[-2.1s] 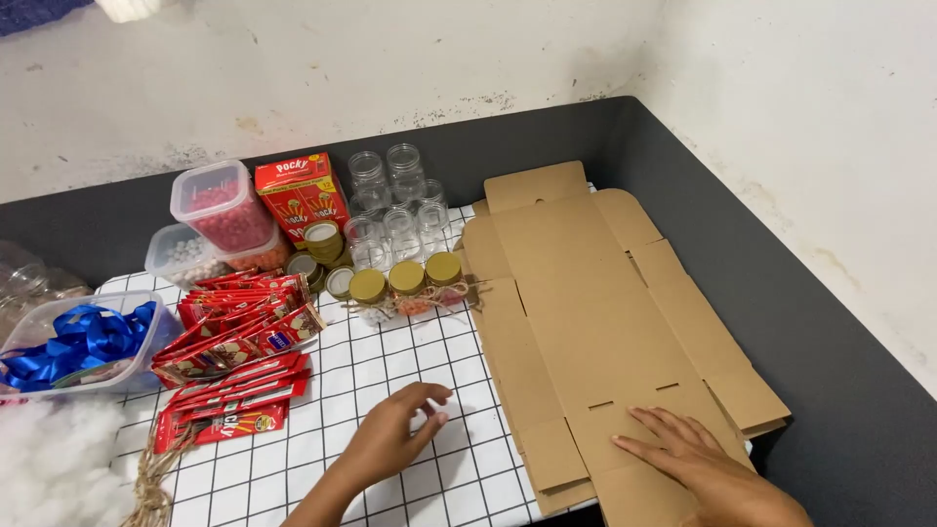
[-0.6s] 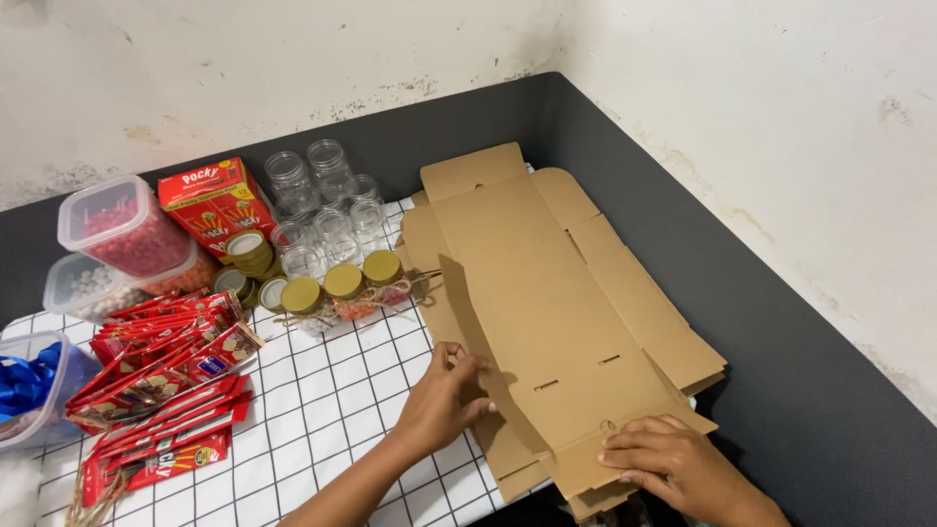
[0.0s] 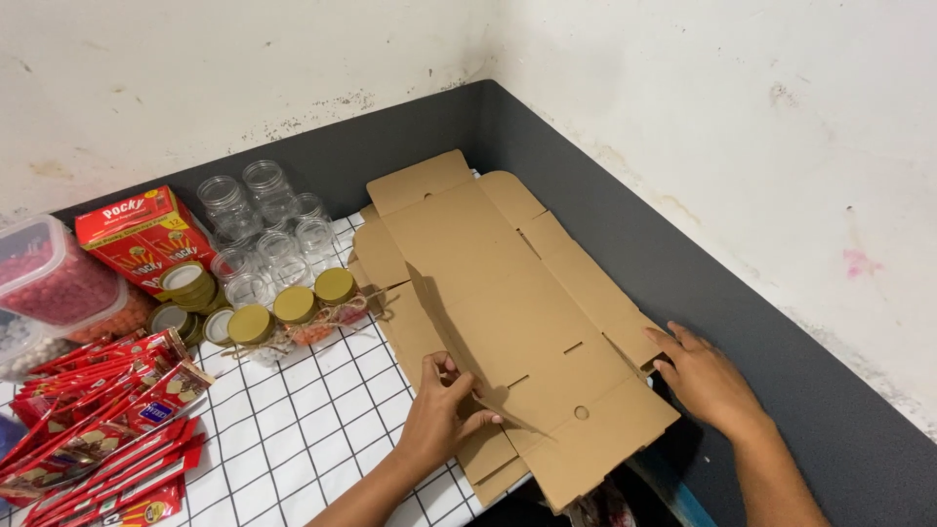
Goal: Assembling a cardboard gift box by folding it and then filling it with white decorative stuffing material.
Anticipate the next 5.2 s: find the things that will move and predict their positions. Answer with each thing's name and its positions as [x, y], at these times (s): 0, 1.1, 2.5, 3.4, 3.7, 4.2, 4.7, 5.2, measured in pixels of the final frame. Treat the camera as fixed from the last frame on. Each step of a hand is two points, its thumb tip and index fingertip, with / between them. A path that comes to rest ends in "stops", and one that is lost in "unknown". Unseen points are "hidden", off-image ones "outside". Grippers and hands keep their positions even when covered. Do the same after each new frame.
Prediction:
brown cardboard gift box: [505, 305] [494, 300] [490, 302] [488, 302] [491, 301] [485, 294] [477, 293] [475, 291]
left hand: [502, 417]/[473, 397] [490, 398]/[471, 396] [491, 391]/[499, 384] [529, 478]/[503, 379] [507, 432]/[497, 381] [472, 389]/[468, 385] [489, 399]/[476, 380] [487, 398]/[471, 401]
right hand: [660, 363]/[648, 328] [597, 336]/[581, 325] [612, 365]/[600, 302] [608, 343]/[589, 309] [633, 330]/[599, 305] [585, 348]/[581, 314] [587, 347]/[567, 321] [579, 359]/[569, 354]

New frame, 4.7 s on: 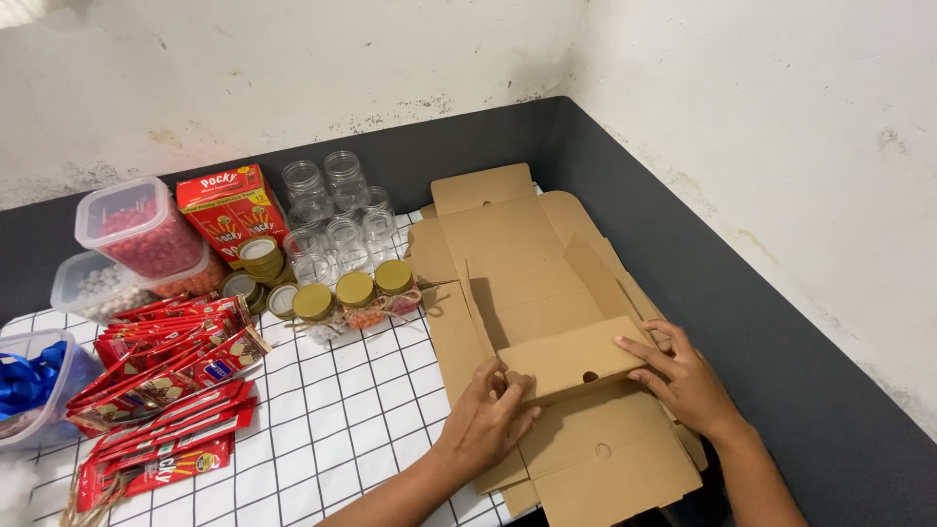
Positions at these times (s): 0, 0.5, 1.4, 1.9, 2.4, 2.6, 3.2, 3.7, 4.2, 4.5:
brown cardboard gift box: [536, 300] [534, 298] [528, 299] [516, 283] stops
large white stuffing clump: [12, 490] [12, 490] [12, 490] [12, 490] [12, 490] [12, 490] [12, 490] [12, 490] [12, 490] outside
left hand: [535, 407]/[525, 385] [531, 405]/[515, 406] [536, 407]/[521, 370] [313, 307]/[307, 299] [288, 310]/[272, 301] [289, 309]/[273, 299] [285, 314]/[270, 303] [166, 308]/[142, 300] outside outside
right hand: [637, 371]/[619, 342] [628, 382]/[618, 376] [617, 381]/[603, 387] [495, 315]/[487, 296] [393, 298]/[376, 262] [394, 297]/[378, 261] [393, 303]/[374, 264] [451, 350]/[421, 306] [550, 336]/[532, 298] [537, 361]/[513, 323]

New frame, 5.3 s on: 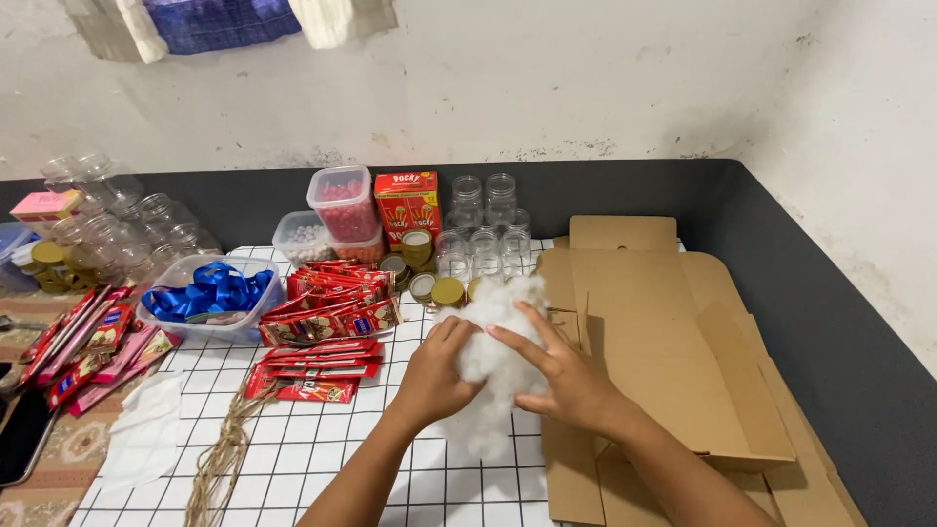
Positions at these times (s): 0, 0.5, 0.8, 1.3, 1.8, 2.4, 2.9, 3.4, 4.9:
large white stuffing clump: [490, 359] [467, 386] [368, 379] [117, 396] [175, 359] stops
handful of white stuffing: hidden hidden [583, 336] [610, 358] [582, 351] [507, 333] [498, 343] [517, 364] [514, 366]
left hand: [484, 376]/[484, 336] [443, 398]/[451, 366] [353, 392]/[349, 360] [102, 421]/[76, 393] [210, 377]/[173, 331] [547, 368]/[520, 301] [526, 366]/[508, 318] [525, 381]/[518, 334] [518, 376]/[519, 342]
right hand: [518, 403]/[486, 333] [558, 377]/[540, 357] [605, 351]/[589, 327] [635, 371]/[616, 347] [603, 366]/[585, 330] [529, 344]/[516, 307] [513, 346]/[504, 315] [672, 259]/[674, 242] [652, 242]/[667, 236]

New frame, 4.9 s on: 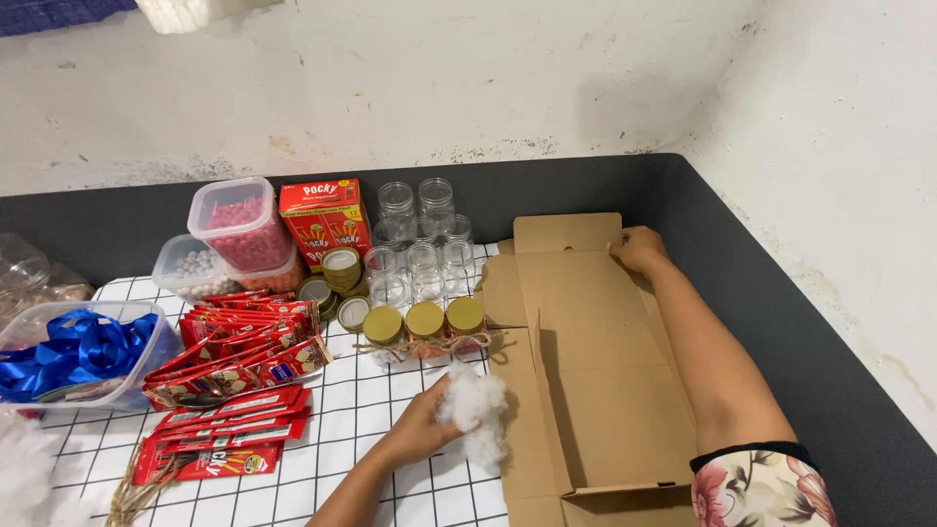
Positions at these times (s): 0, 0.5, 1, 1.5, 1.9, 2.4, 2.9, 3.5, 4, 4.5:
brown cardboard gift box: [603, 351] [604, 346] [591, 289] [578, 293] [586, 284] stops
handful of white stuffing: [474, 410] [474, 409] [475, 407] [474, 412] [448, 383] [464, 411] [443, 420] [400, 422] stops
small white stuffing tuft: hidden hidden hidden hidden hidden hidden [484, 359] [547, 306] [545, 311] [531, 322]
left hand: [479, 424]/[476, 378] [478, 424]/[476, 380] [481, 426]/[476, 381] [476, 433]/[473, 379] [457, 393]/[451, 362] [452, 412]/[461, 404] [434, 427]/[444, 403] [497, 383]/[490, 322] [559, 320]/[550, 299] [543, 332]/[539, 316]
right hand: [605, 244]/[619, 236] [632, 223]/[640, 228] [696, 174]/[703, 178] [663, 196]/[682, 172] [538, 325]/[529, 287] [471, 388]/[459, 375] [500, 357]/[492, 348] [559, 323]/[559, 305] [567, 326]/[560, 298] [553, 328]/[548, 312]

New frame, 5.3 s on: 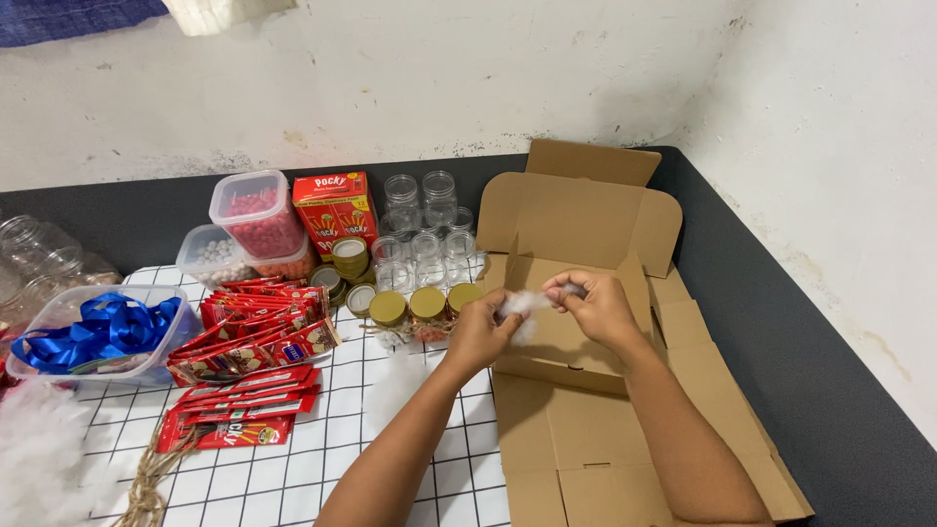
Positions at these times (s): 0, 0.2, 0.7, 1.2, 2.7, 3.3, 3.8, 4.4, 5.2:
small white stuffing tuft: [521, 307] [521, 304] [520, 308] [526, 307] [466, 279] [527, 297] [526, 302] [538, 310] [529, 297]
left hand: [520, 319]/[519, 309] [523, 317]/[521, 303] [520, 318]/[521, 309] [521, 319]/[520, 308] [470, 280]/[465, 267] [523, 308]/[517, 292] [514, 309]/[519, 298] [525, 319]/[520, 315] [528, 319]/[514, 296]
right hand: [549, 292]/[546, 288] [546, 286]/[541, 277] [570, 271]/[567, 269] [542, 298]/[541, 293] [543, 328]/[523, 326] [552, 285]/[550, 278] [548, 283]/[546, 280] [546, 280]/[543, 282] [523, 305]/[523, 283]

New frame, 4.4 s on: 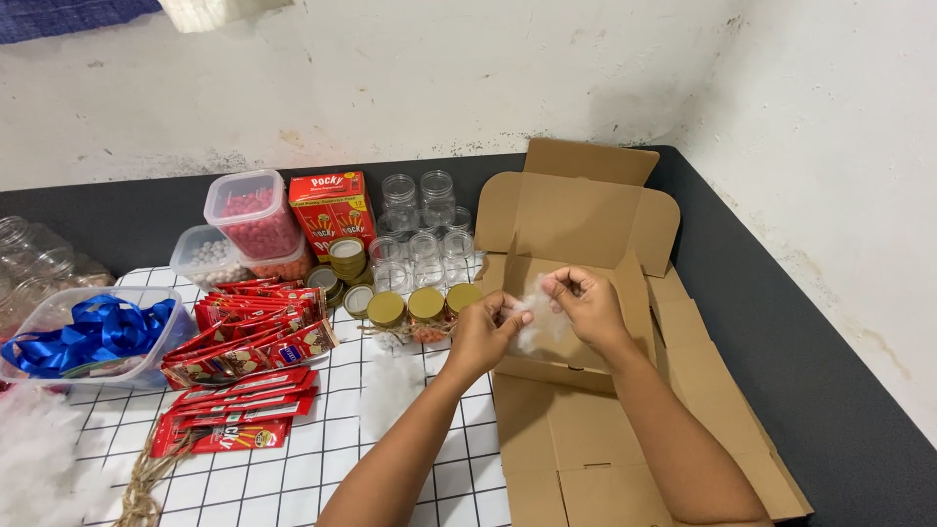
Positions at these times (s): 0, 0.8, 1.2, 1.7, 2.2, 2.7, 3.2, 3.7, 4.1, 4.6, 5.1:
handful of white stuffing: [388, 389] [388, 389] [388, 389] [388, 389] [388, 389] [388, 389] [388, 389] [411, 406] [434, 393] [437, 387] [454, 379]
small white stuffing tuft: [539, 310] [530, 297] [535, 298] [550, 301] [539, 344] [530, 346] [540, 348] [551, 350] [562, 351] stops
small white stuffing tuft: hidden hidden hidden hidden hidden hidden hidden hidden hidden [471, 362] [555, 278]
left hand: [524, 320]/[520, 315] [528, 320]/[514, 296] [518, 302]/[515, 295] [514, 298]/[512, 288] [508, 310]/[513, 298] [502, 302]/[509, 287] [419, 344]/[421, 331] [406, 437]/[425, 379] [434, 410]/[431, 372] [423, 393]/[430, 376] [478, 382]/[466, 343]
right hand: [546, 280]/[543, 282] [523, 305]/[523, 283] [524, 302]/[525, 286] [549, 290]/[548, 290] [546, 353]/[541, 346] [550, 355]/[536, 345] [525, 350]/[514, 355] [516, 341]/[522, 353] [447, 405]/[429, 378] [480, 355]/[471, 352] [584, 275]/[548, 261]

